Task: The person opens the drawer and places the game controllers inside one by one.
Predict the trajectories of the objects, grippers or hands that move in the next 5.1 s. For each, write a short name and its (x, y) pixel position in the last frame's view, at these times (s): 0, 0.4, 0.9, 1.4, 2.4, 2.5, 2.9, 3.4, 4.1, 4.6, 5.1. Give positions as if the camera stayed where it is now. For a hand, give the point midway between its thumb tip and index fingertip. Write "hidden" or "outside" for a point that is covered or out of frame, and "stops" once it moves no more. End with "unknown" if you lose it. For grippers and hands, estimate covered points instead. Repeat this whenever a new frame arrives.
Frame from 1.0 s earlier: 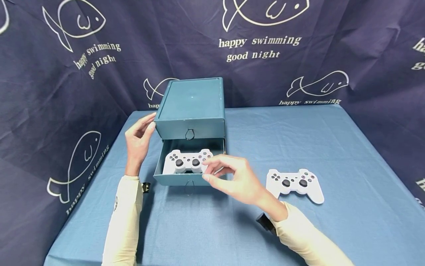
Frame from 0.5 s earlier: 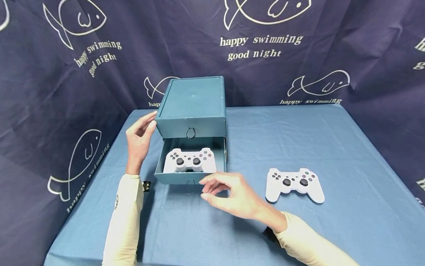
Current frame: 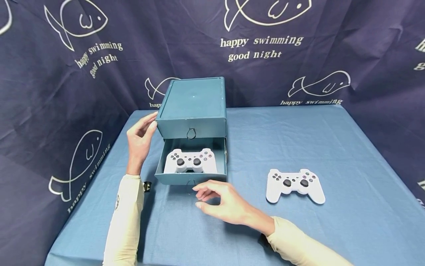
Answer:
white game controller: (189, 160) (189, 160) (189, 160) (189, 160) (190, 158) (190, 158) (191, 154) (192, 147) (193, 141) hidden hidden
teal drawer with loop handle: (191, 174) (191, 174) (191, 174) (191, 174) (191, 173) (191, 172) (192, 168) (193, 160) (194, 150) (195, 145) (195, 144)
right hand: (199, 199) (195, 197) (193, 199) (190, 199) (189, 197) (189, 196) (189, 189) (190, 180) (190, 167) (191, 160) (191, 158)

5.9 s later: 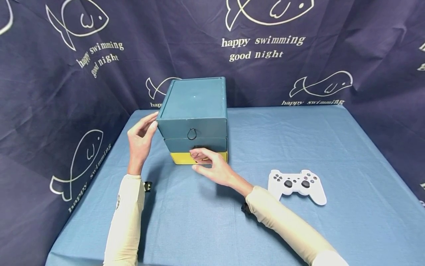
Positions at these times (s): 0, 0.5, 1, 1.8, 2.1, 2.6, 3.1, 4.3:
right hand: (195, 160) (203, 163) (208, 166) (203, 166) (202, 166) (201, 167) (201, 169) (201, 176)

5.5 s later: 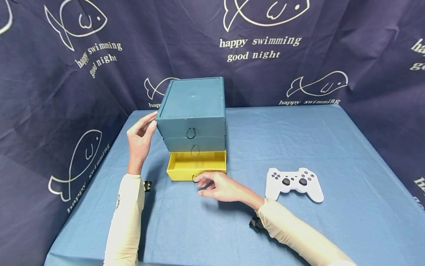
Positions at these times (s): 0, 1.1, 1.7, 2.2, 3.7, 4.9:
right hand: (200, 189) (200, 196) (200, 203) (199, 205) (223, 207) (277, 199)

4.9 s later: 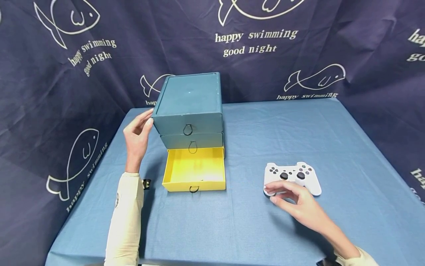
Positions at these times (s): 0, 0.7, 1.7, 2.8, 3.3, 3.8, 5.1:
right hand: (274, 194) (306, 185) (319, 174) (313, 176) (312, 177) (311, 177) (307, 176)

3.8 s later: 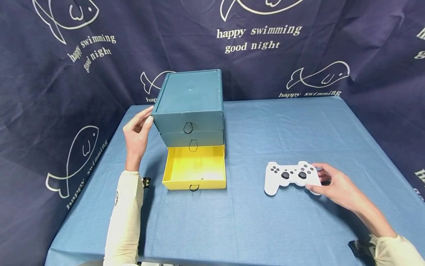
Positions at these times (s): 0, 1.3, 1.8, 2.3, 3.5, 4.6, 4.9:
white game controller: (293, 174) (289, 172) (281, 169) (271, 165) (230, 162) (220, 156) (219, 156)
right hand: (313, 177) (310, 176) (299, 173) (290, 168) (251, 163) (242, 157) (241, 157)

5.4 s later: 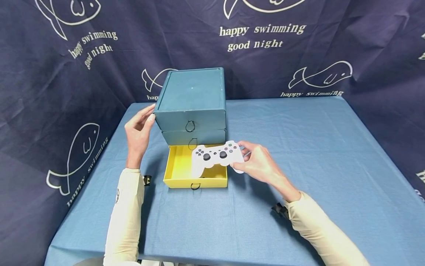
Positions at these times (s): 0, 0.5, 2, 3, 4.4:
white game controller: (216, 154) (209, 156) (200, 159) (195, 160) (195, 165)
right hand: (238, 156) (231, 156) (218, 160) (213, 160) (214, 161)

